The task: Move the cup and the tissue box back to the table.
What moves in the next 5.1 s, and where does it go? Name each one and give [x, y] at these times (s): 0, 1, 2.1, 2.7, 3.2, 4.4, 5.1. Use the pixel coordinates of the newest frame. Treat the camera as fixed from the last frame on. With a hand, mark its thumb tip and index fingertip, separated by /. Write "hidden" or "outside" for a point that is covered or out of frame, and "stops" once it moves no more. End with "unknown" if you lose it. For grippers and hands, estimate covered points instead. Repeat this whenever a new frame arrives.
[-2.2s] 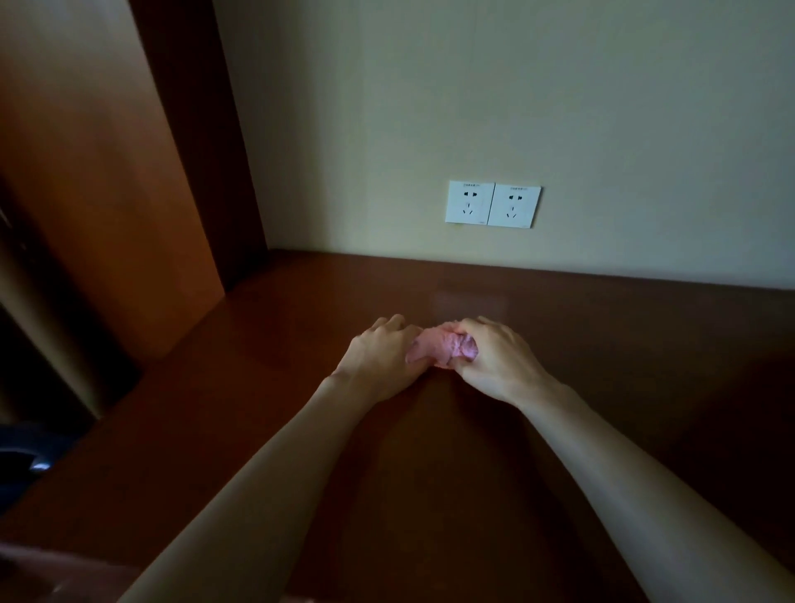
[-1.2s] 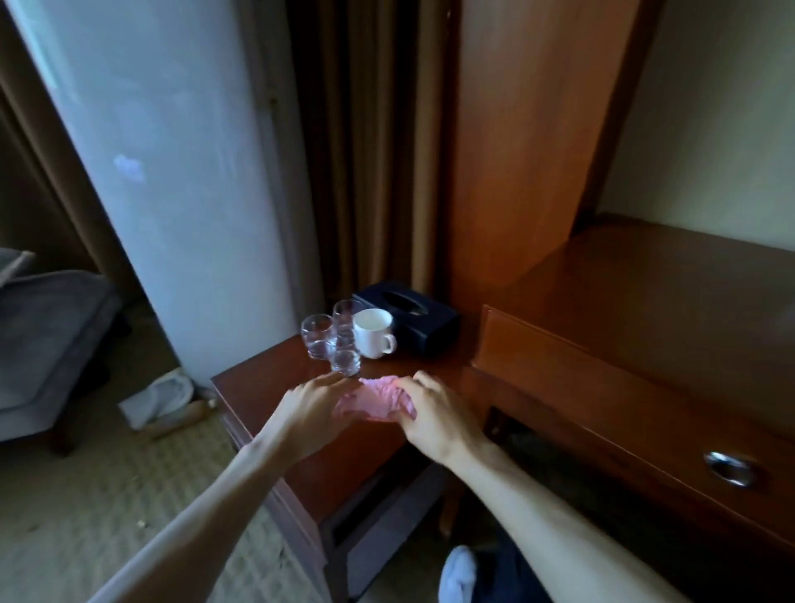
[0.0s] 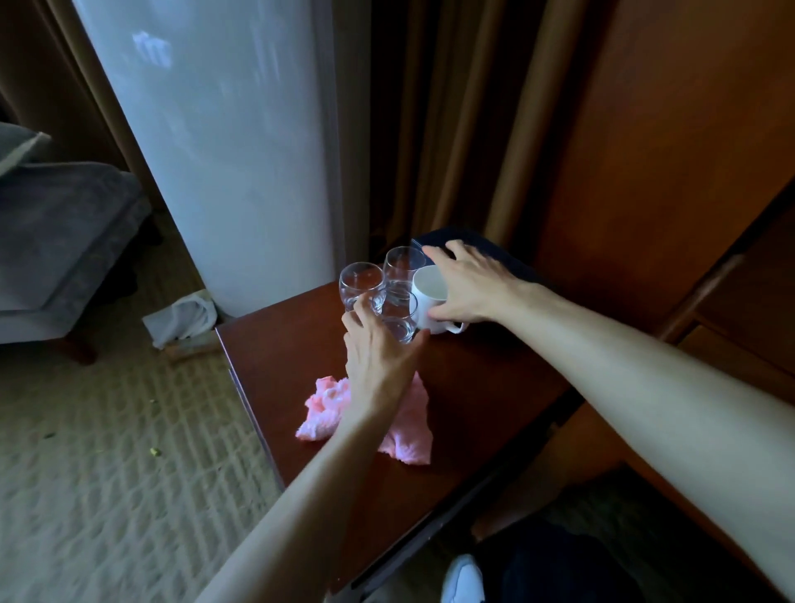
white mug: [434, 298] [757, 224] hidden hidden outside outside outside
clear drinking glass: [397, 316] [632, 198] hidden outside outside outside outside
left hand: [436, 327]/[374, 296] [730, 246]/[617, 141] unknown
right hand: [436, 314]/[430, 248] [760, 260]/[766, 119] unknown

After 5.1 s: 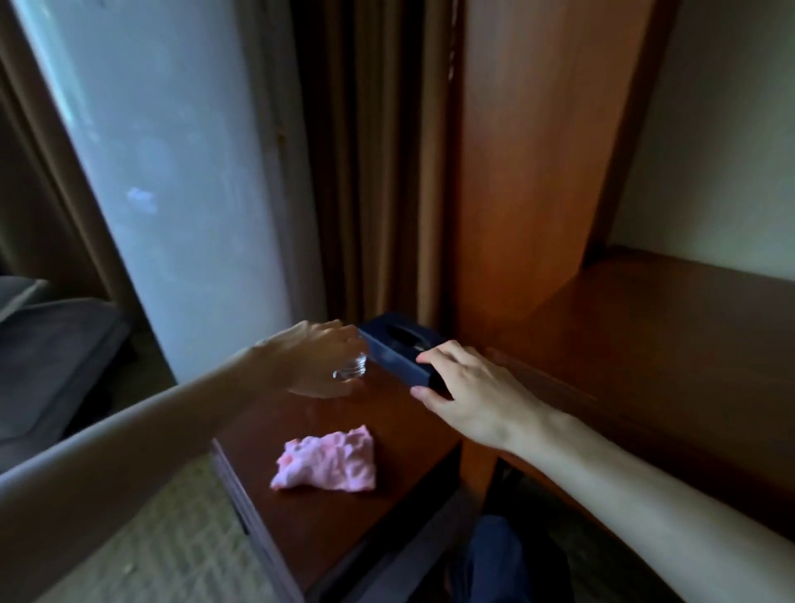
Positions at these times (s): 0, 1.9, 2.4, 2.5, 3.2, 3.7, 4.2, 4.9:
clear drinking glass: [350, 362] outside outside outside outside outside outside outside
left hand: [365, 382]/[371, 352] outside outside outside outside outside outside [495, 358]/[499, 325]
right hand: [411, 383]/[416, 351] outside outside outside outside outside outside [519, 351]/[531, 327]

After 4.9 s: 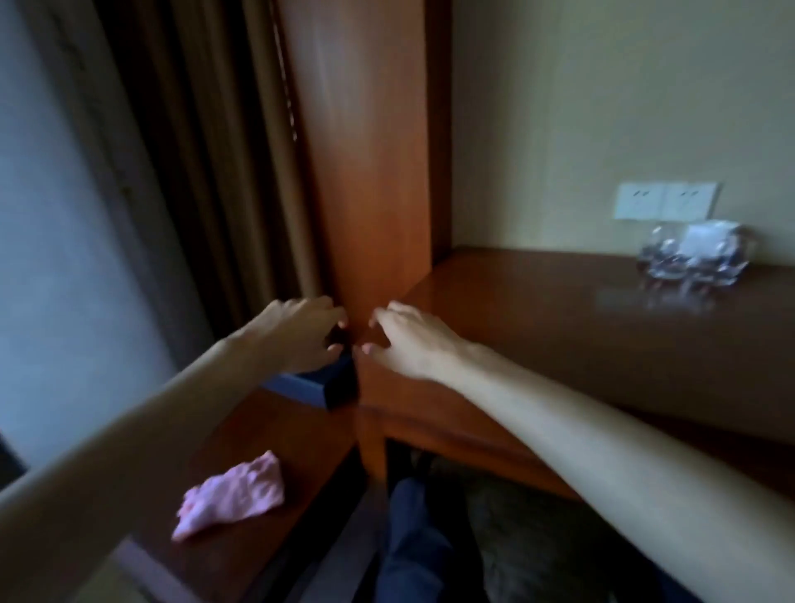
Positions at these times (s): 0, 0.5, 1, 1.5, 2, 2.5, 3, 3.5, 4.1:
dark blue tissue box: [313, 375] [296, 368] [299, 369] [289, 308] [487, 309] [559, 300] [551, 260] [548, 246] [552, 245]
left hand: [345, 352]/[347, 326] [273, 397]/[272, 367] [292, 393]/[290, 362] [285, 328]/[272, 295] [497, 319]/[476, 286] [539, 305]/[528, 260] [531, 266]/[520, 235] [529, 251]/[520, 230] [537, 247]/[533, 221]
right hand: [363, 342]/[373, 322] [273, 387]/[287, 363] [292, 388]/[303, 365] [294, 324]/[294, 300] [513, 318]/[506, 284] [600, 309]/[609, 269] [576, 264]/[590, 245] [568, 250]/[580, 235] [577, 250]/[591, 222]

